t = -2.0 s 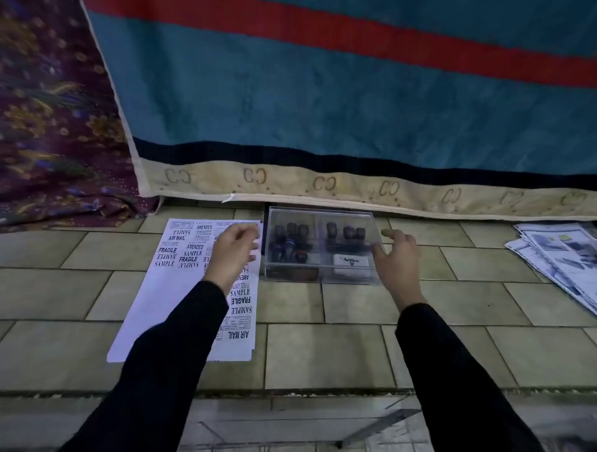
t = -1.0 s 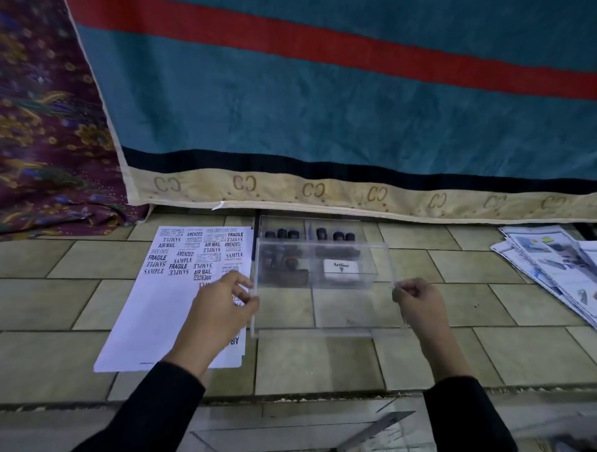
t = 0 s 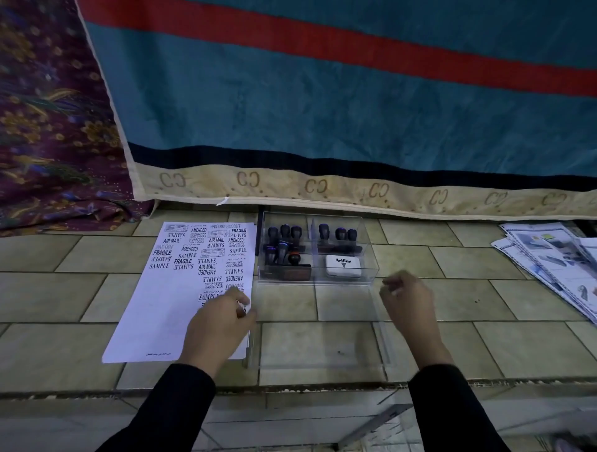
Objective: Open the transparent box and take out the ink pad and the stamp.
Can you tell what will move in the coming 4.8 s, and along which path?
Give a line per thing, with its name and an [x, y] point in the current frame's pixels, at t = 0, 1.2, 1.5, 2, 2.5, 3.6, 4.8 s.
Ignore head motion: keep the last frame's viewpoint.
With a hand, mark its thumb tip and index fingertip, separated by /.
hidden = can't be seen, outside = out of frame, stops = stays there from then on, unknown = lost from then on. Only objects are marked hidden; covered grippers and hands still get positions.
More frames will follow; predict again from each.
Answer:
Artline ink pad: [343, 266] [335, 236] [286, 296] [280, 315] [279, 312] [274, 313] [274, 313]
left hand: [253, 309]/[248, 307] [237, 279]/[239, 273] [246, 274]/[243, 259] [275, 330]/[271, 295] [274, 330]/[267, 284] [277, 336]/[262, 273] [277, 333]/[262, 277]
right hand: [386, 290]/[384, 284] [339, 230]/[340, 225] [290, 282]/[287, 279] [276, 314]/[281, 290] [284, 299]/[291, 292] [303, 246]/[300, 249] [290, 250]/[295, 245]

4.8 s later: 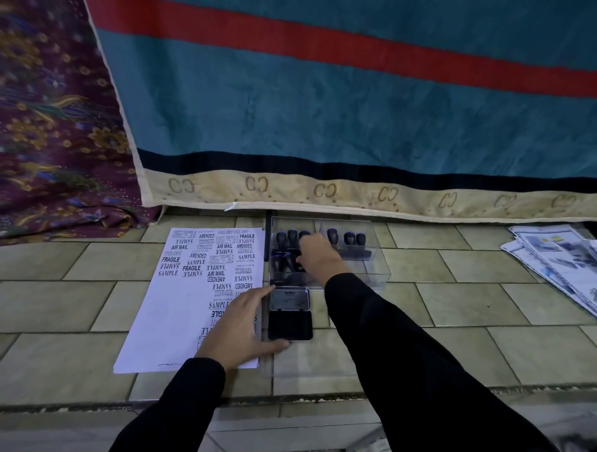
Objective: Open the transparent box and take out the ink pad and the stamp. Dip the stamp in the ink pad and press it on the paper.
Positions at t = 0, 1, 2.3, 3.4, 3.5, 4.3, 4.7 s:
red-topped stamp: [299, 267] [291, 310] [290, 318] [282, 307] [260, 291] [188, 274] [185, 276]
left hand: [290, 341]/[273, 283] [291, 342]/[274, 285] [291, 342]/[274, 284] [137, 291]/[141, 279] [147, 293]/[149, 284] stops
right hand: [300, 256]/[305, 250] [284, 310]/[283, 291] [285, 316]/[283, 299] [279, 309]/[277, 290] [254, 290]/[256, 267] [187, 269]/[188, 257] [191, 272]/[190, 265]

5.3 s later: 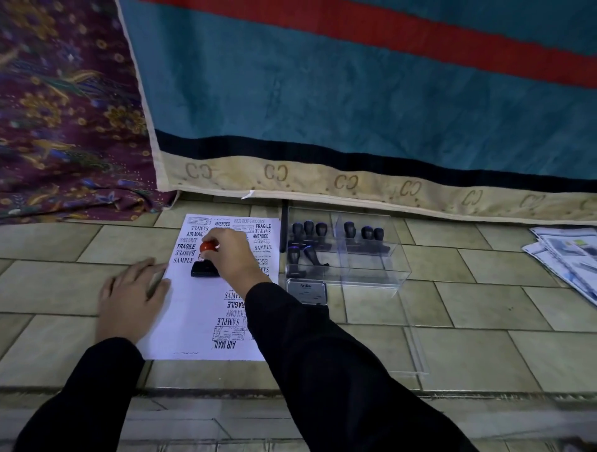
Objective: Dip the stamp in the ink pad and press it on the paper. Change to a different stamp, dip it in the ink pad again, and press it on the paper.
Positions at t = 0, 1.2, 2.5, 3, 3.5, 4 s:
red-topped stamp: [207, 258] [360, 259] [360, 267] stops
blue-topped stamp: [311, 255] [311, 255] [304, 265] [310, 307] [309, 308] [303, 293]
left hand: [164, 284]/[166, 271] [166, 283]/[169, 270] [306, 341]/[293, 287] [305, 336]/[292, 286] [306, 338]/[292, 288] [196, 264]/[203, 252]
right hand: [211, 250]/[210, 240] [360, 252]/[358, 257] [301, 265]/[302, 253] [303, 308]/[304, 294] [303, 307]/[307, 298] [296, 291]/[300, 282]

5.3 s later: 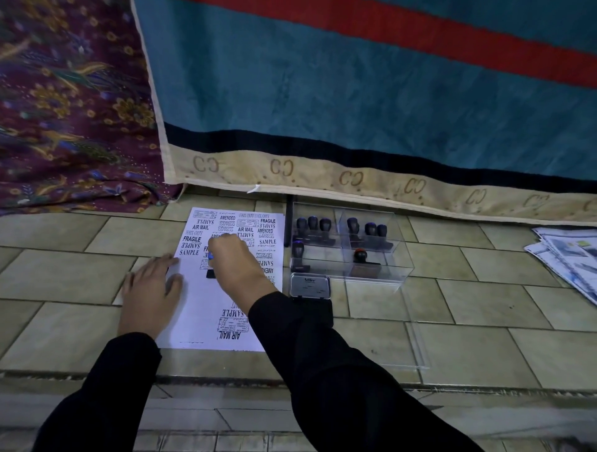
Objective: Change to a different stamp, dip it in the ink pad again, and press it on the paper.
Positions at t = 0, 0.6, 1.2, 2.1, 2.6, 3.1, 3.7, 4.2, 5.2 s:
blue-topped stamp: [212, 264] [253, 227] [382, 247] [376, 255] stops
purple-topped stamp: [298, 252] [298, 252] [298, 252] [299, 249] [304, 242] [321, 279] [315, 306] [315, 302] [214, 273]
left hand: [175, 279]/[176, 263] [176, 279]/[177, 264] [183, 271]/[181, 258] [319, 332]/[294, 262] [319, 327]/[293, 264] [318, 330]/[291, 264] [317, 330]/[291, 267] [291, 271]/[285, 258] [174, 276]/[175, 258]
right hand: [227, 259]/[220, 262] [255, 228]/[258, 215] [384, 246]/[385, 239] [302, 244]/[306, 246] [298, 238]/[302, 228] [317, 279]/[316, 264] [308, 306]/[312, 294] [308, 298]/[313, 287] [215, 268]/[223, 263]

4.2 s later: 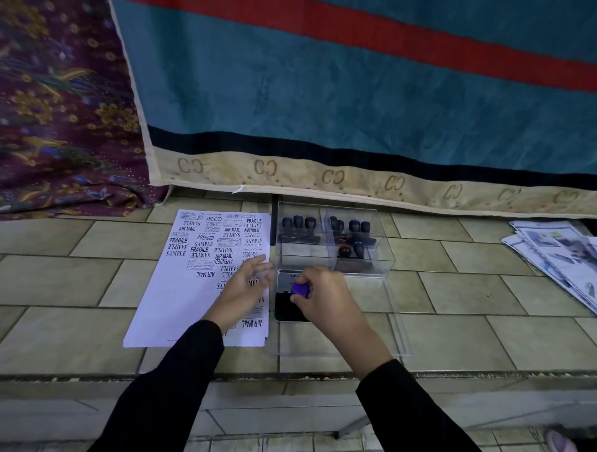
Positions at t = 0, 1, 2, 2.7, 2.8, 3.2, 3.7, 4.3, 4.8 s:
purple-topped stamp: [298, 294] [200, 270] [239, 238] [373, 243] [370, 247] stops
purple-topped stamp: [311, 226] [311, 226] [311, 226] [311, 226] [311, 226] [311, 226] [309, 222] [316, 211] [312, 244]
left hand: [274, 266]/[270, 255] [161, 276]/[162, 259] [166, 272]/[164, 257] [295, 306]/[275, 255] [300, 314]/[277, 257] [301, 319]/[278, 263] stops
right hand: [293, 292]/[297, 281] [201, 266]/[208, 262] [245, 235]/[251, 222] [375, 239]/[376, 233] [374, 242]/[373, 236] [365, 229]/[364, 234] [315, 219]/[313, 221] [323, 210]/[318, 202] [308, 243]/[309, 226]

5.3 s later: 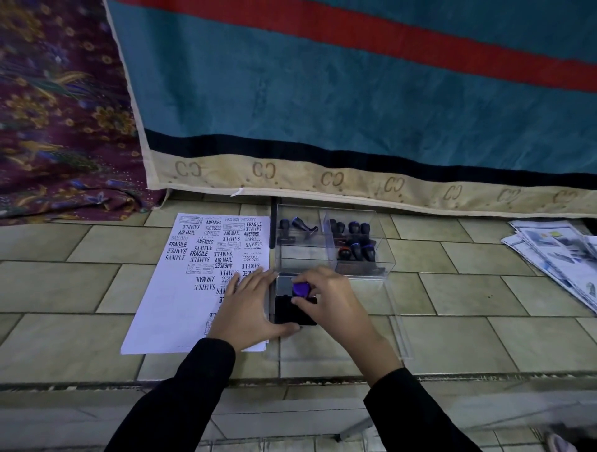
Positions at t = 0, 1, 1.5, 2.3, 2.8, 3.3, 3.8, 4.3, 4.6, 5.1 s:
purple-topped stamp: [299, 295] [299, 296] [280, 290] [199, 283] [199, 287] [275, 219] [320, 244] [315, 255] stops
left hand: [301, 326]/[278, 268] [301, 324]/[278, 268] [175, 246]/[191, 239] [152, 285]/[152, 273] [152, 284]/[152, 272] [165, 277]/[156, 263] [297, 324]/[276, 259] [296, 329]/[276, 267] [295, 327]/[277, 268] [294, 324]/[277, 268]
right hand: [293, 297]/[293, 277] [292, 294]/[294, 280] [278, 291]/[276, 273] [197, 279]/[194, 268] [203, 286]/[197, 275] [273, 218]/[272, 204] [326, 240]/[322, 237] [319, 228]/[316, 233] [309, 220]/[297, 215] [304, 221]/[299, 221]

